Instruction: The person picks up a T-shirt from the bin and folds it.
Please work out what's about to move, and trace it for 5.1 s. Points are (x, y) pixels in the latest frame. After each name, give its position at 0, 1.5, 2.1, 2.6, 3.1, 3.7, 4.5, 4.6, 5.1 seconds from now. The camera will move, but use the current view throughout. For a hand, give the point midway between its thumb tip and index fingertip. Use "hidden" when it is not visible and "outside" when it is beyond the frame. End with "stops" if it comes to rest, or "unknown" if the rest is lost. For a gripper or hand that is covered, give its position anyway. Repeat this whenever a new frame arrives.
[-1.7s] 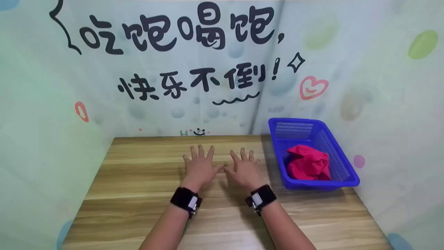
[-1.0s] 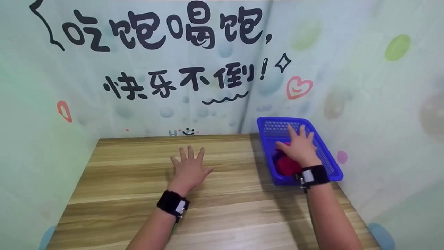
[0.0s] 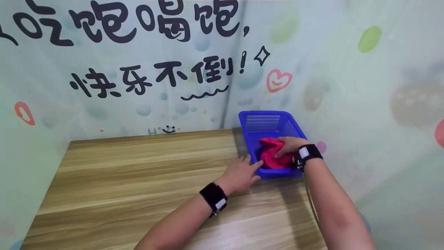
red T-shirt: (275, 154) (276, 134) (236, 140) (193, 173) (191, 179) (201, 181) (194, 180) (192, 177) (189, 175)
left hand: (260, 163) (260, 162) (221, 161) (168, 160) (180, 161) (163, 163) (144, 168) (137, 163) (122, 158)
right hand: (272, 144) (278, 124) (237, 130) (196, 161) (193, 164) (229, 157) (231, 150) (233, 147) (238, 141)

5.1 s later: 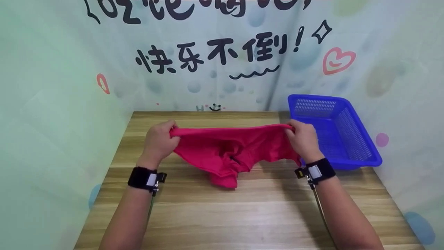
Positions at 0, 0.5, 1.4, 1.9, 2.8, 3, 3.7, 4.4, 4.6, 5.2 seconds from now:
red T-shirt: (232, 150) (229, 141) (224, 148) (225, 146) (222, 148) (218, 159) (214, 157) (216, 159) stops
left hand: (175, 127) (165, 114) (160, 119) (162, 116) (151, 105) (169, 124) (183, 161) (177, 164) (177, 167) (177, 170)
right hand: (285, 123) (297, 103) (288, 117) (290, 109) unknown

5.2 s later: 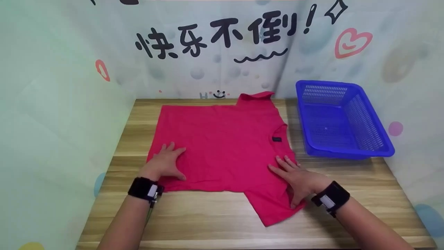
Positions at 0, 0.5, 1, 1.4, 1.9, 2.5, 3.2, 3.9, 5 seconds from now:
left hand: (185, 158) (185, 160) (185, 165) (172, 179) (170, 178) (171, 176) (175, 178) (159, 163) (162, 155)
right hand: (276, 180) (268, 188) (274, 194) (281, 215) (283, 203) (274, 189) (283, 165) (280, 133) (257, 139)

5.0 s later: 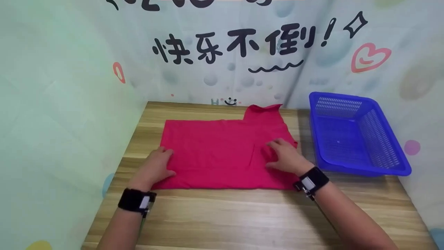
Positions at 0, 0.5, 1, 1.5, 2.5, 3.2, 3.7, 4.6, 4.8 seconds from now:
red T-shirt: (229, 153) (233, 168) (233, 171) (233, 171) (228, 172) (228, 181) (227, 184) (231, 166) (233, 165)
left hand: (172, 160) (176, 174) (181, 139) (181, 128) (167, 139) (157, 151) (157, 160) (188, 163) (196, 166)
right hand: (267, 150) (271, 179) (272, 134) (279, 128) (279, 136) (285, 183) (288, 196) (264, 166) (259, 162)

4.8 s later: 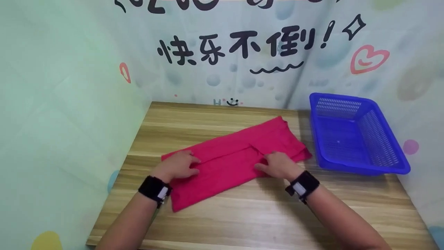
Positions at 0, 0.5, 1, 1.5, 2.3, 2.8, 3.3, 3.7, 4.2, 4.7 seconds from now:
red T-shirt: (234, 163) (238, 165) (250, 167) (252, 166) (251, 162) (257, 163) (255, 153) stops
left hand: (199, 163) (219, 181) (239, 195) (220, 213) (222, 208) (229, 186) (232, 149) (230, 142) (233, 173) (232, 184)
right hand: (260, 160) (256, 147) (257, 137) (273, 219) (281, 206) (290, 180) (280, 146) (275, 142) (272, 173) (276, 184)

